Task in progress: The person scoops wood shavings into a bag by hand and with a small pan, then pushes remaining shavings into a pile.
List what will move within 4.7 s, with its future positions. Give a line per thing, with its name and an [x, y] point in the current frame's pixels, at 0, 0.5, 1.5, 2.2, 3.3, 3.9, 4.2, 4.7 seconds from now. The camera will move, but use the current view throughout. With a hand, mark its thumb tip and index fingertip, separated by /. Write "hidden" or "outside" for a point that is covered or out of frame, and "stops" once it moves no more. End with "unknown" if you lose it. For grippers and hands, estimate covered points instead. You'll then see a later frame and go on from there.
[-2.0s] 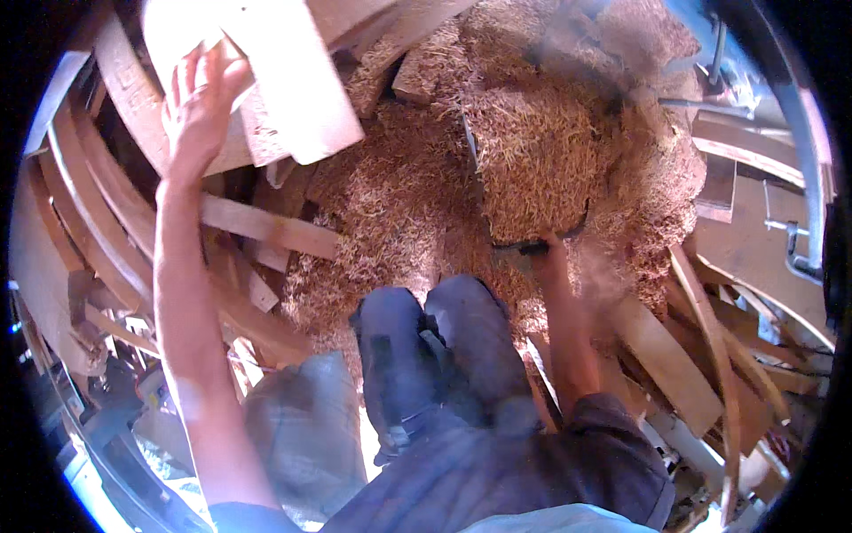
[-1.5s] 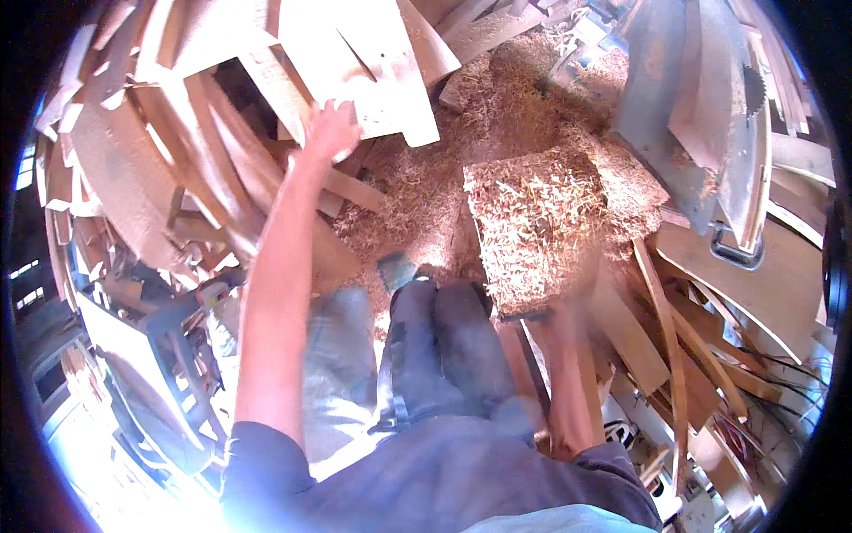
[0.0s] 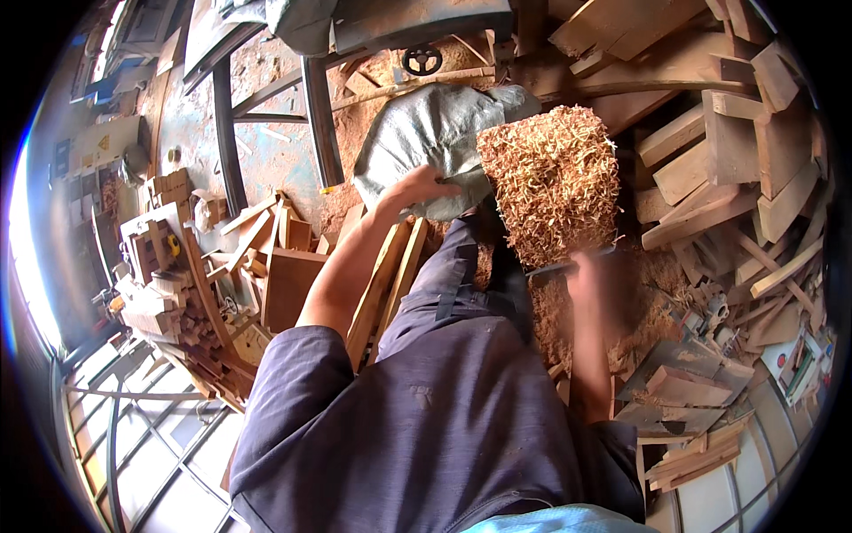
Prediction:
metal dustpan: [552, 197] [535, 206] [528, 183] [485, 130] [422, 151] [462, 127] [435, 122] outside
pale green woven sack: [433, 147] [454, 135] [446, 139] [461, 141] [456, 170] [468, 149] [464, 148] [483, 143]
left hand: [457, 193]/[441, 189] [440, 103]/[438, 106] [441, 123]/[449, 129] [382, 167]/[388, 171] [333, 159]/[340, 159] [339, 91]/[346, 91] [336, 75]/[343, 75] [361, 107]/[369, 108]
right hand: [574, 254]/[581, 238] [582, 260]/[579, 249] [574, 223]/[569, 221] [545, 101]/[546, 105] [459, 117]/[479, 105] [577, 82]/[585, 81] [573, 94]/[578, 79] outside

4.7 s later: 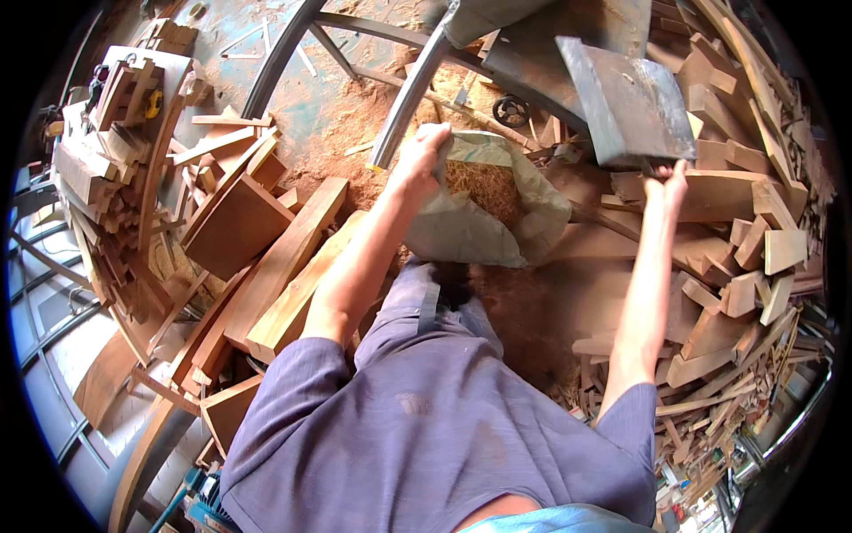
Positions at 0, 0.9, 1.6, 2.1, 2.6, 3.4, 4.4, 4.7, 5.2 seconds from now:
pale green woven sack: [482, 200] [457, 212] [459, 223] [475, 197] [499, 221] [505, 227] [514, 226] [522, 222] [521, 235]
left hand: [446, 128]/[450, 133] [416, 225]/[419, 225] [395, 190]/[393, 201] [402, 115]/[413, 122] [454, 121]/[451, 131] [486, 126]/[483, 132] [578, 191]/[573, 180] [587, 183]/[576, 167] [588, 172]/[573, 156]
right hand: [685, 160]/[674, 162] [494, 284]/[519, 294] [510, 285]/[502, 276] [565, 249]/[557, 244] [585, 274]/[580, 269] [581, 277]/[580, 266] [528, 276]/[551, 262] [546, 278]/[559, 262] [510, 335]/[505, 337]

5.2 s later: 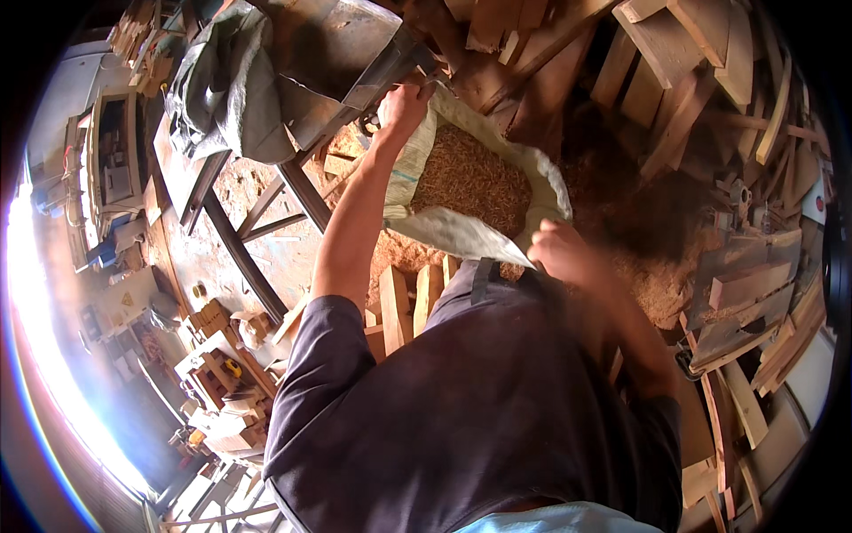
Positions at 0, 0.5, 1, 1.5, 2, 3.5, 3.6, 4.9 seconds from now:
metal dustpan: [339, 51] [339, 51] [333, 45] outside [630, 244] [615, 271] [610, 263] [619, 251]
pale green woven sack: [469, 184] [460, 184] [600, 249] stops
left hand: [434, 90]/[418, 96] [370, 91]/[359, 106] [351, 101]/[330, 100] [376, 89]/[374, 82] [551, 199]/[562, 186] [710, 256]/[717, 236] [711, 258]/[722, 240] [709, 259]/[713, 244]
right hand: [544, 259]/[542, 265] [530, 257]/[518, 256] [592, 278]/[594, 268] [591, 250]/[591, 238] [565, 281]/[569, 264] [586, 288]/[580, 281] [581, 273]/[576, 264] [595, 245]/[592, 238]

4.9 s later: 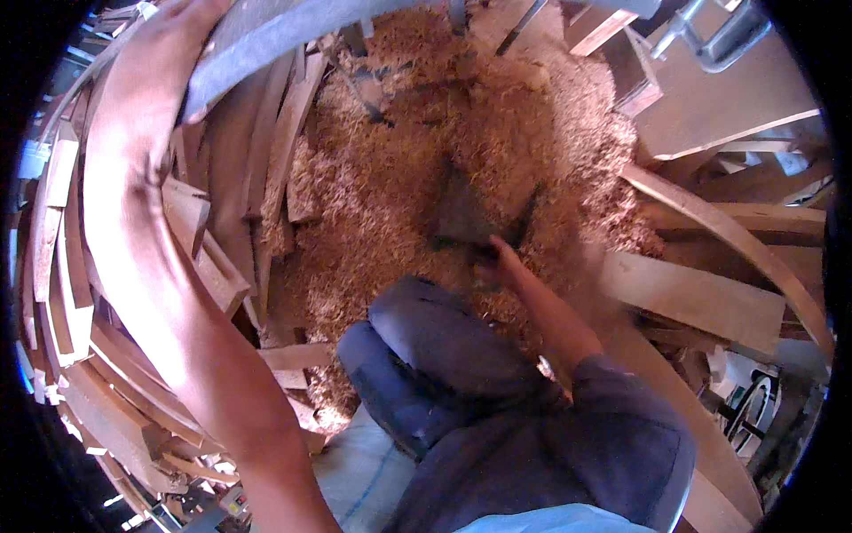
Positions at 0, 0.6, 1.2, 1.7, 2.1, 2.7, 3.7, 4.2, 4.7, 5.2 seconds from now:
thin wooden stick: hidden hidden hidden hidden hidden [583, 157] [793, 209] hidden hidden hidden
left hand: outside [190, 9]/[199, 24] [177, 25]/[181, 44] [168, 20]/[176, 37] [177, 18]/[180, 40] [180, 19]/[202, 46] outside/[212, 10] [163, 26]/[182, 27] [129, 66]/[148, 78] [108, 86]/[133, 92]
right hand: [488, 241]/[478, 243] [561, 60]/[562, 57] [513, 126]/[512, 117] [465, 183]/[460, 166] [508, 180]/[506, 162] [579, 121]/[584, 125] [807, 274]/[803, 268] [699, 205]/[698, 195] [552, 184]/[563, 174] [515, 127]/[530, 110]

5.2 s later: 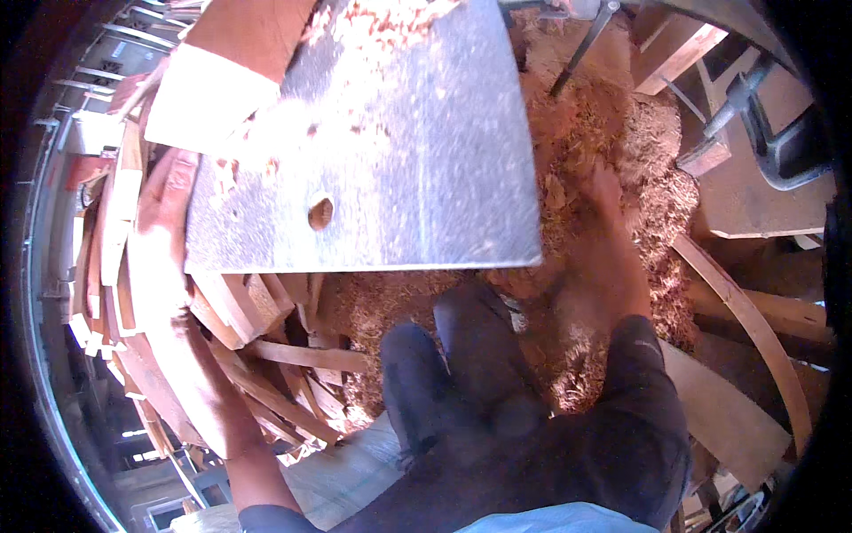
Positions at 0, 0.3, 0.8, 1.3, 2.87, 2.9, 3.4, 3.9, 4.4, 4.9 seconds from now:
metal dustpan: [519, 282] [519, 282] hidden hidden [512, 267] [517, 266] [528, 255] [535, 267] [510, 354] [367, 415]
left hand: [182, 153]/[206, 145] [176, 170]/[196, 160] [191, 153]/[207, 147] [181, 151]/[196, 145] [162, 230]/[202, 209] [162, 234]/[203, 212] [143, 233]/[175, 209] [168, 192]/[198, 185] [199, 187]/[223, 180] [191, 525]/[185, 506]
right hand: [578, 173]/[596, 156] [532, 225]/[548, 197] [579, 91]/[583, 72] [552, 155]/[555, 139] [510, 298]/[513, 292] [512, 296]/[518, 288] [530, 288]/[529, 281] [557, 307]/[551, 303] [547, 365]/[544, 358] [476, 429]/[485, 406]

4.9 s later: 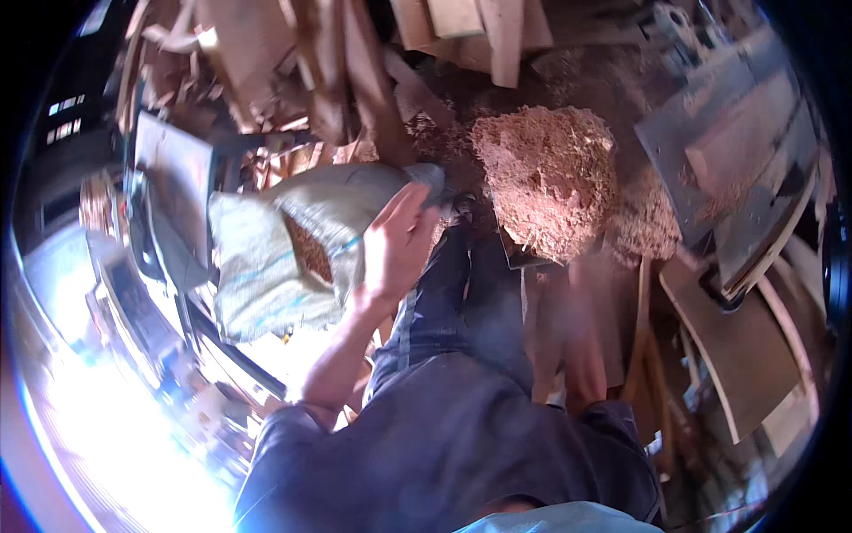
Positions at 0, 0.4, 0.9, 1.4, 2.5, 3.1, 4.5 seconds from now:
metal dustpan: [546, 193] [568, 169] [538, 148] [483, 180] [519, 200] [630, 277] [587, 247]
pale green woven sack: [304, 251] [304, 251] [392, 236] [382, 226] [406, 190] [384, 228] [384, 228]
left hand: [432, 212]/[425, 187] [373, 342]/[353, 336] [435, 315]/[412, 315] [429, 327]/[437, 331] [411, 332]/[408, 341] [393, 358]/[378, 344] [706, 169]/[692, 132]
right hand: [584, 241]/[579, 233] [627, 233]/[622, 215] [637, 166]/[617, 153] [580, 143]/[557, 129] [687, 139]/[710, 119] [650, 309]/[645, 307] [583, 271]/[568, 266]

